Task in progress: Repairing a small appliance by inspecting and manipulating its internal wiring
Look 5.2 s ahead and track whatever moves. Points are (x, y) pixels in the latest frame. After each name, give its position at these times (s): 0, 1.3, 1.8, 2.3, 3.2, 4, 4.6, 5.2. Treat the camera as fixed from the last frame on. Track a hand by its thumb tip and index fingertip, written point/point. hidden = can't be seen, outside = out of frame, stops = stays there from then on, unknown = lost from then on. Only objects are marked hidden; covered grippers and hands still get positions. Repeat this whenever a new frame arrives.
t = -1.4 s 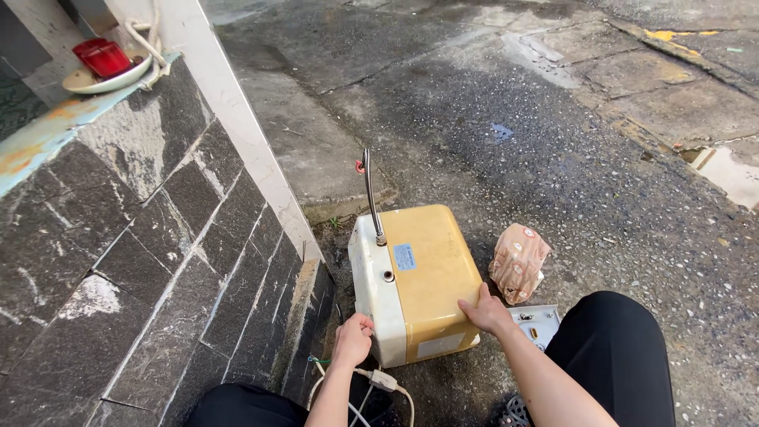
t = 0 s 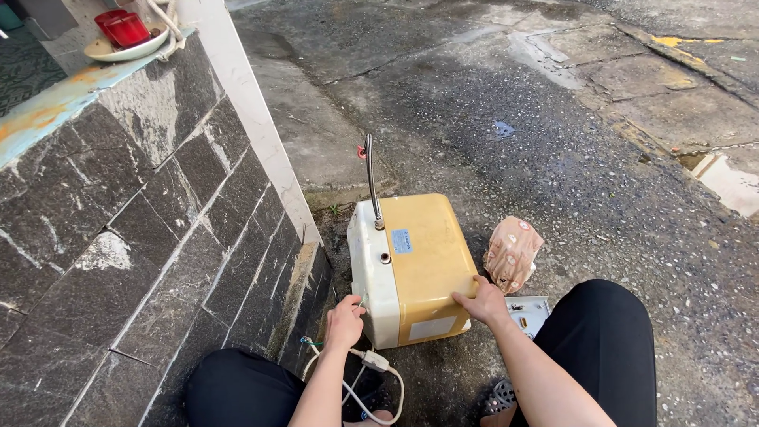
left hand: (353, 316)/(359, 299) (367, 300)/(369, 300) stops

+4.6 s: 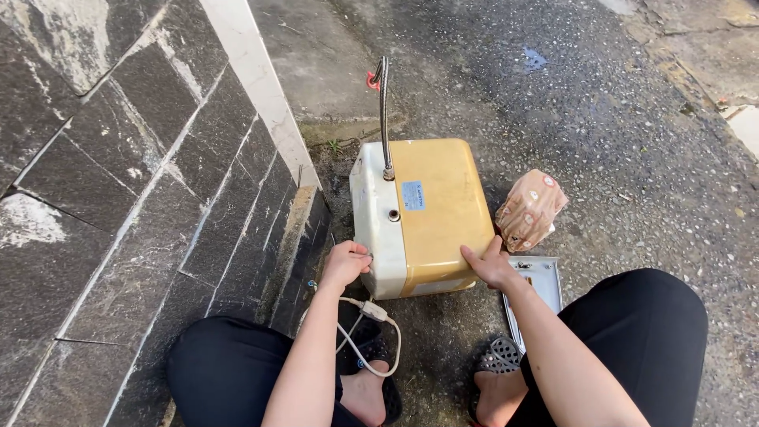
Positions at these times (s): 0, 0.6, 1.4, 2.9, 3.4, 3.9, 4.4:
left hand: (369, 260)/(365, 253) (367, 258)/(365, 259) (379, 236)/(375, 237) (379, 229)/(381, 224) (362, 230)/(364, 226) stops
right hand: (466, 246)/(499, 241) (461, 247)/(494, 242) (403, 255)/(397, 238) (445, 208)/(431, 217) (452, 192)/(441, 190) unknown

